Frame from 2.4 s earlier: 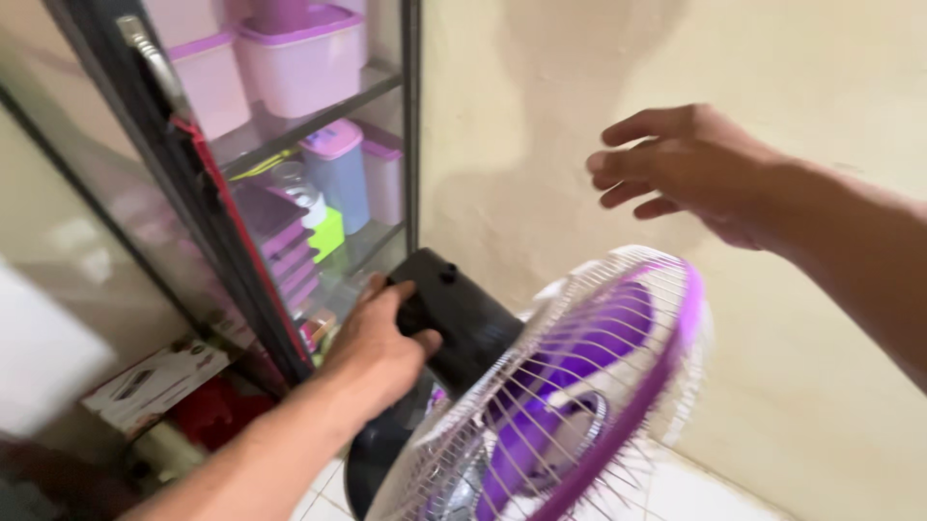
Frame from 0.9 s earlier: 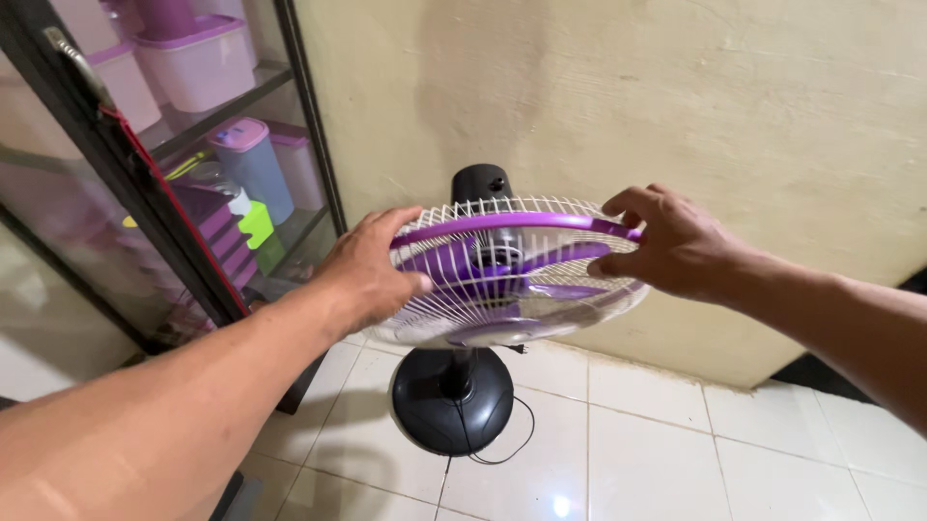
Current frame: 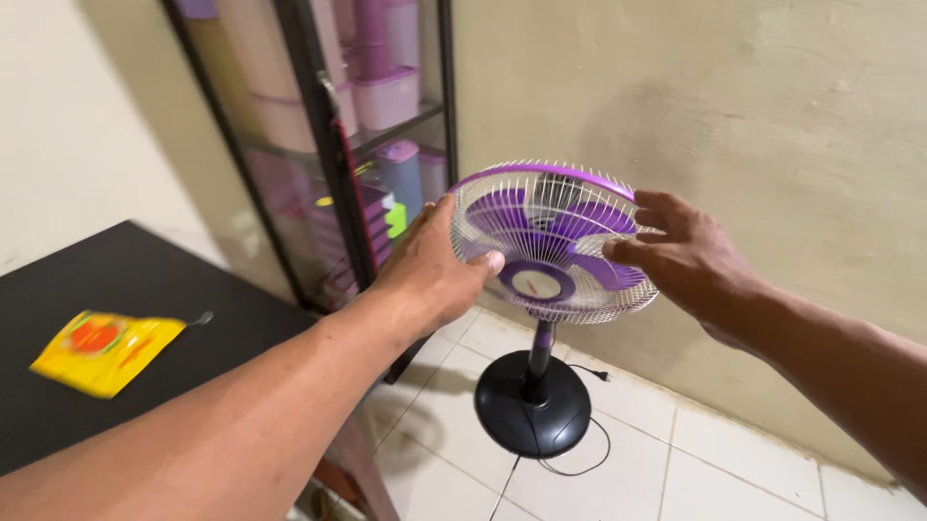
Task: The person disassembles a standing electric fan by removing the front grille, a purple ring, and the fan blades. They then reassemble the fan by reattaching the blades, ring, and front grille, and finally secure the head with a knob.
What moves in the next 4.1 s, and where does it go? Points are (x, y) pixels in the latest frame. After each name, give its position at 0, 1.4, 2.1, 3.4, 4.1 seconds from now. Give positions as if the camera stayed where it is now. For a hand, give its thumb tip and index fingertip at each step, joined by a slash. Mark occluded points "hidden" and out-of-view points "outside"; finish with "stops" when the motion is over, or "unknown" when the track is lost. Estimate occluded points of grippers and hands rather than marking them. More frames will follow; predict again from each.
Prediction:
black standing fan body with motor: (545, 318) (545, 318) (545, 318) (548, 299) (545, 303)
white front grille with purple badge: (545, 260) (545, 260) (545, 260) (575, 254) (616, 247)
purple plastic ring: (550, 236) (550, 236) (550, 236) (574, 225) (604, 216)
purple fan blades: (547, 239) (547, 239) (547, 239) (570, 245) (591, 246)
left hand: (497, 258)/(438, 190) outside/(316, 376) (642, 426)/(461, 325) (518, 210)/(483, 185) (585, 219)/(526, 197)
right hand: (603, 249)/(628, 197) outside outside (675, 248)/(683, 201) (713, 206)/(695, 175)

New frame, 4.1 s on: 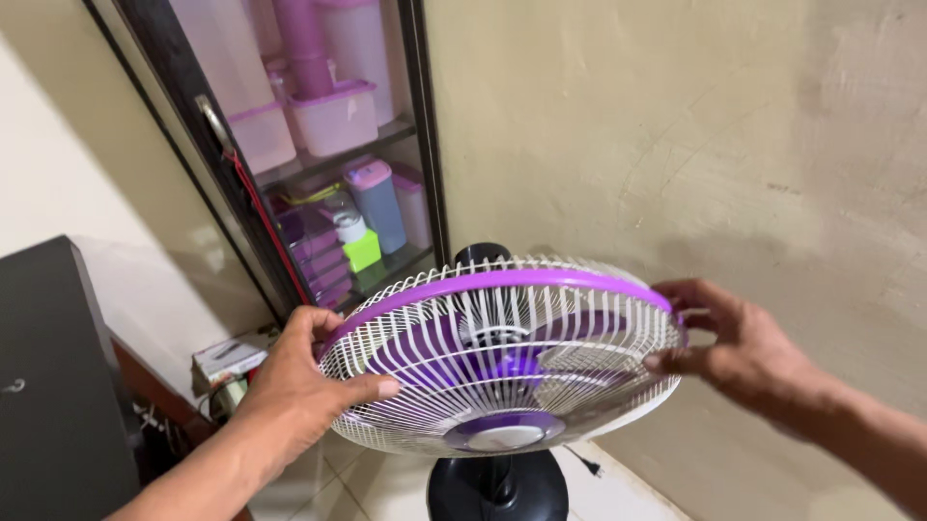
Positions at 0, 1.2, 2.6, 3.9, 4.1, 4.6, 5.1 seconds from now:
black standing fan body with motor: (492, 391) (508, 411) stops
white front grille with purple badge: (504, 391) (471, 392) (499, 421) outside outside outside outside
purple plastic ring: (500, 340) (467, 355) (501, 384) outside outside outside outside
purple fan blades: (495, 369) (510, 355) stops
white rear wire grille: (492, 318) (530, 283) stops
left hand: (404, 379)/(346, 326) (430, 373)/(375, 354) (455, 378)/(409, 388) outside outside outside outside
right hand: (646, 365)/(644, 299) (538, 408)/(543, 313) (540, 411)/(564, 363) outside outside outside outside

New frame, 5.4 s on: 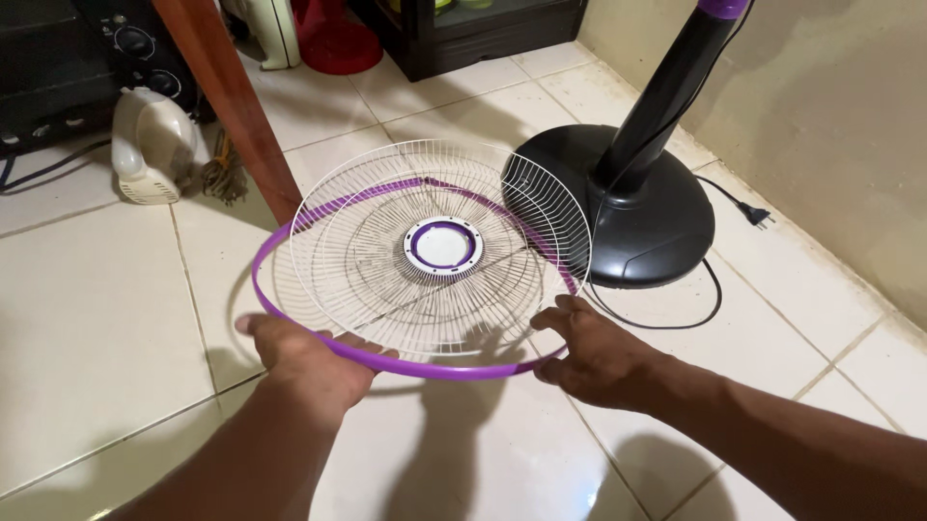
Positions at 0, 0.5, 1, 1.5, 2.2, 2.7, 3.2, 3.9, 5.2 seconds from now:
white front grille with purple badge: (442, 246) (437, 215) stops
left hand: (263, 314)/(327, 301) (289, 292)/(265, 307) outside unknown
right hand: (539, 371)/(541, 326) (542, 320)/(560, 276) outside unknown

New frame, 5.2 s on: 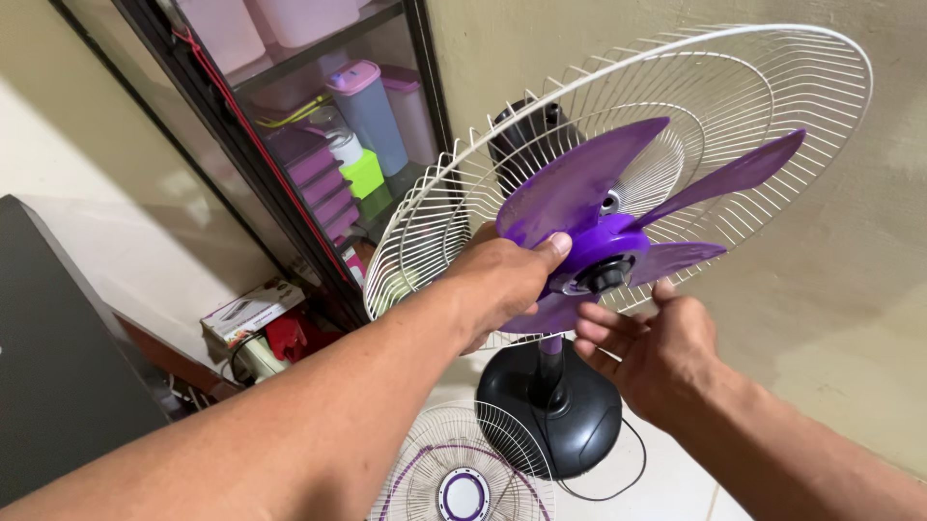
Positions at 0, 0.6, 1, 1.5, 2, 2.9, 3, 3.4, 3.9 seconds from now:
purple fan blades: (601, 249) (600, 250) (601, 252) (593, 257) (587, 255) (619, 350) (633, 349) (644, 356) outside
black blade cap knob: (608, 274) (598, 277) (603, 280) (620, 317) (593, 298) (627, 394) (642, 393) (678, 406) outside
white rear wire grille: (605, 195) (605, 195) (605, 195) (605, 195) (605, 195) (573, 204) (581, 212) (573, 222) (573, 222)
left hand: (567, 237)/(548, 269) (563, 235)/(549, 266) (561, 233)/(546, 268) (553, 241)/(544, 273) (541, 281)/(540, 206) (410, 137)/(443, 133) (418, 153)/(452, 151) (389, 215)/(438, 241) outside
right hand: (657, 297)/(627, 313) (635, 262)/(613, 279) (633, 277)/(598, 286) (627, 271)/(608, 286) (647, 235)/(580, 256) (684, 331)/(609, 345) (697, 325)/(618, 339) (700, 316)/(631, 348) (602, 444)/(575, 475)

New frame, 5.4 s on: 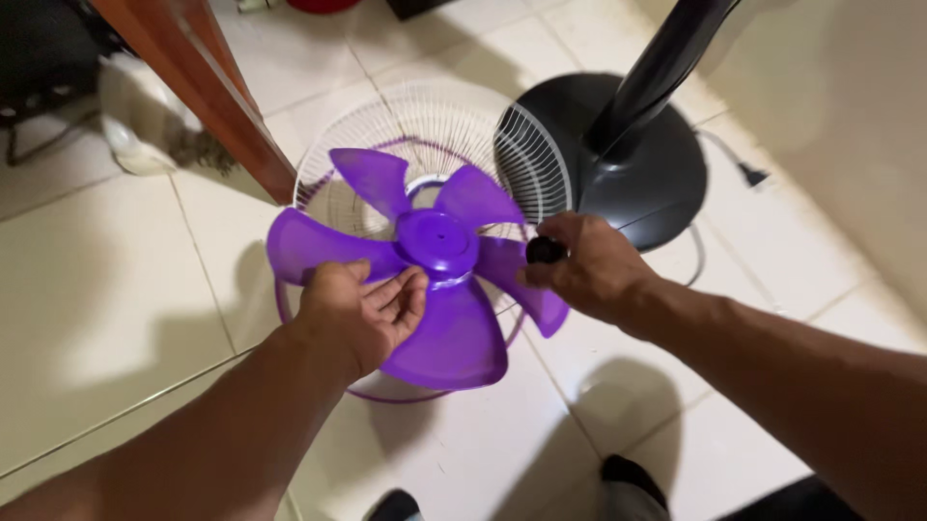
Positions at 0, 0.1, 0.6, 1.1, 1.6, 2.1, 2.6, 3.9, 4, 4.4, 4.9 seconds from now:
purple fan blades: (436, 246) (448, 263) stops
black blade cap knob: (545, 252) (519, 262) (440, 322) (440, 322) hidden hidden hidden hidden hidden hidden hidden
left hand: (364, 268)/(404, 278) (380, 278)/(412, 288) (396, 249)/(406, 254) outside unknown
right hand: (521, 280)/(540, 249) (511, 281)/(527, 249) (504, 243)/(523, 227) unknown

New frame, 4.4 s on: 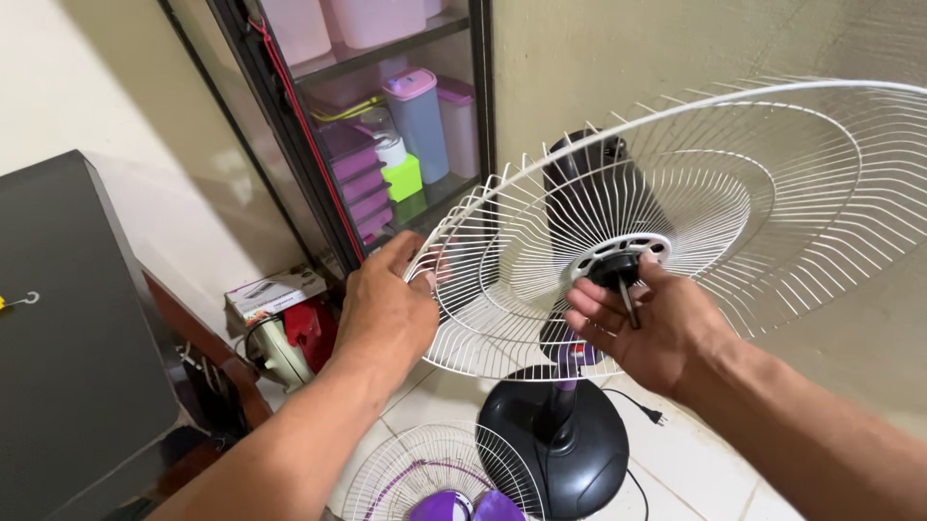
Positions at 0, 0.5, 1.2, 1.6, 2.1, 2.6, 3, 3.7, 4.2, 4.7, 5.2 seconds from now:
white rear wire grille: (620, 260) (615, 262) (615, 260) (614, 259) (609, 259) (607, 260) (609, 299) (613, 455) outside outside (599, 503)
black grille lock nut: (616, 269) (617, 269) (612, 270) (615, 270) (610, 269) (609, 289) (635, 352) outside outside outside outside
left hand: (431, 274)/(429, 247) (427, 264)/(434, 248) (427, 258)/(435, 255) (427, 257)/(433, 251) (423, 265)/(431, 266) (424, 269)/(428, 263) (414, 312)/(417, 303) outside outside outside outside
right hand: (652, 263)/(604, 286) (658, 276)/(604, 314) (621, 272)/(616, 268) (660, 276)/(611, 312) (636, 271)/(630, 272) (620, 273)/(616, 269) (640, 322)/(615, 327) (646, 492)/(649, 515) outside outside outside

